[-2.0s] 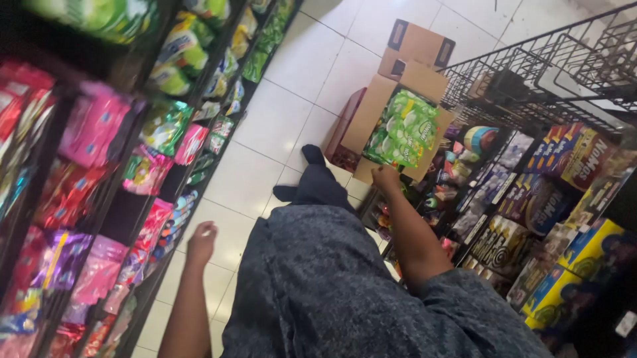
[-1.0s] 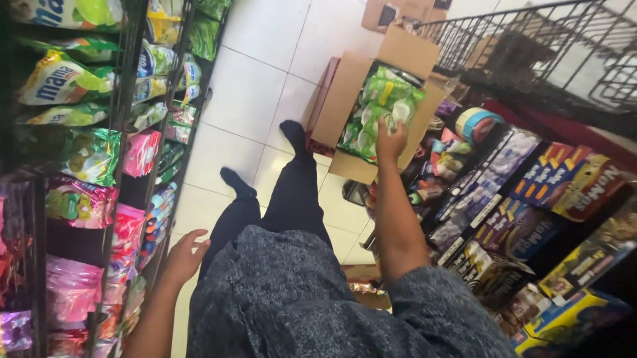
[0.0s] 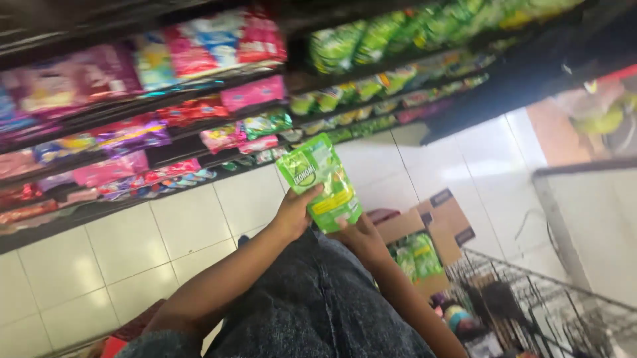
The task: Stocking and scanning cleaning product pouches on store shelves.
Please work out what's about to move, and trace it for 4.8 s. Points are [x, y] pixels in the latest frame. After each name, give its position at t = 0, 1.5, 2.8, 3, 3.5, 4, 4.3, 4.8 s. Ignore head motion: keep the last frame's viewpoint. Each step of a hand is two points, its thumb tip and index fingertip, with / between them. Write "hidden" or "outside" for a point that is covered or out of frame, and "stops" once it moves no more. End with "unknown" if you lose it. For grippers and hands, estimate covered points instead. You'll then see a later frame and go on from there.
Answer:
green Ekonomi dish soap pouch: [320, 184] [154, 214] [122, 191] [120, 193] [115, 197] [93, 196] [98, 200] [93, 205]
black handheld barcode scanner: hidden outside [257, 205] [254, 207] [200, 31] outside outside outside
left hand: [319, 187]/[323, 175] [181, 214]/[185, 198] [160, 193]/[159, 172] [160, 195]/[159, 173] [154, 200]/[154, 180] [109, 197]/[138, 176] [115, 202]/[146, 180] [115, 206]/[149, 187]
right hand: [343, 222]/[342, 204] outside [252, 230]/[257, 230] [251, 234]/[257, 234] [180, 83]/[184, 26] outside outside [179, 30]/[224, 46]

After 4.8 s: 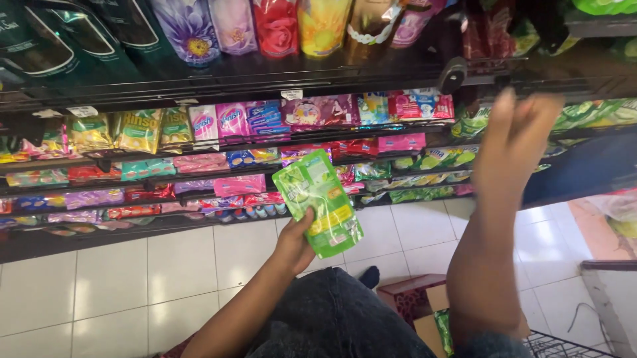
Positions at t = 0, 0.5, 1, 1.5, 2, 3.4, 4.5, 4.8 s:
green Ekonomi dish soap pouch: [318, 204] [393, 241] [429, 226] [550, 204] [582, 174] outside outside outside
left hand: [307, 209]/[324, 200] [367, 264]/[371, 226] [418, 258]/[416, 232] [520, 228]/[519, 204] [526, 184]/[533, 177] outside outside outside
right hand: [498, 104]/[507, 116] [382, 252]/[382, 242] [435, 235]/[426, 230] [544, 230]/[550, 209] [586, 187]/[596, 174] outside outside outside

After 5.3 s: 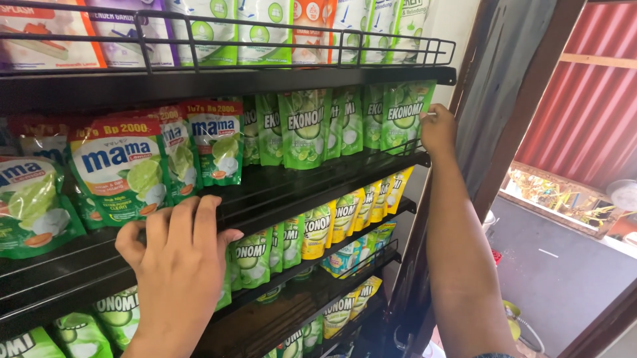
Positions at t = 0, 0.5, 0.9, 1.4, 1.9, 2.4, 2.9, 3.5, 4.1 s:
left hand: [235, 230]/[210, 200] [241, 236]/[220, 189] [234, 229]/[221, 203] [234, 241]/[222, 195] [237, 251]/[218, 206] [238, 287]/[216, 256] outside outside outside
right hand: [422, 114]/[423, 113] [421, 115]/[423, 113] [422, 115]/[425, 111] [424, 115]/[430, 111] [408, 119]/[419, 117] [426, 118]/[423, 117] [437, 157]/[438, 150] outside outside

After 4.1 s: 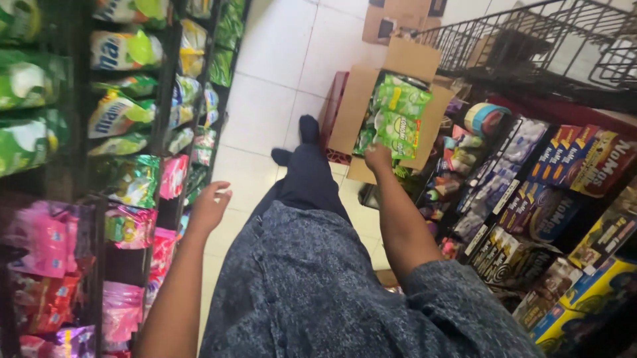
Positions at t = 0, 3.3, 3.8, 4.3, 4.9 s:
green Ekonomi dish soap pouch: [398, 134] outside outside outside outside
left hand: [231, 194]/[228, 186] outside outside outside outside

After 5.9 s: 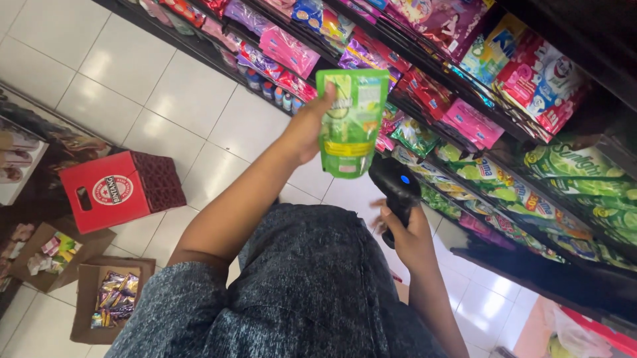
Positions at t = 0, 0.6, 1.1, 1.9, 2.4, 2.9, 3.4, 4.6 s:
green Ekonomi dish soap pouch: [351, 122] [346, 118] [345, 120] [341, 124] [340, 131] [342, 136] [370, 148] [439, 215]
black handheld barcode scanner: [395, 189] [397, 199] [390, 203] [403, 201] outside outside [628, 60] [628, 60]
left hand: [330, 85]/[356, 95] [320, 82]/[350, 87] [321, 86]/[351, 91] [321, 87]/[348, 96] [323, 93]/[348, 103] [321, 99]/[348, 109] [353, 131]/[378, 134] [420, 235]/[413, 221]
right hand: [386, 210]/[387, 194] [383, 218]/[388, 216] [379, 223]/[380, 223] [389, 226]/[395, 217] outside outside [345, 212]/[393, 161] [439, 232]/[421, 218]

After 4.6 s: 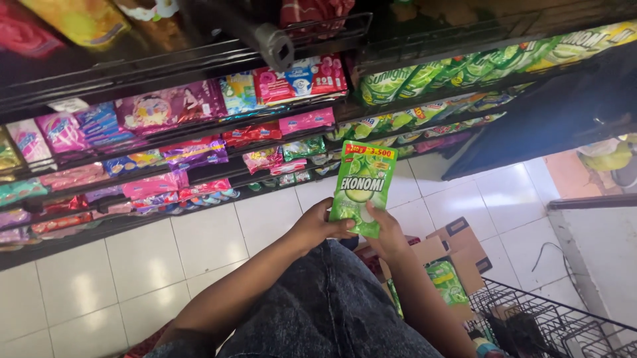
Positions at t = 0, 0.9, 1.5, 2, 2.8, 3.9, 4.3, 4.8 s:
green Ekonomi dish soap pouch: [362, 188] [551, 156] outside outside outside outside outside outside
left hand: [352, 222]/[349, 207] [485, 162]/[492, 136] outside outside outside outside [635, 33]/[633, 28] [550, 96]/[548, 90]
right hand: [371, 203]/[354, 199] [528, 164]/[531, 153] outside outside outside outside outside outside

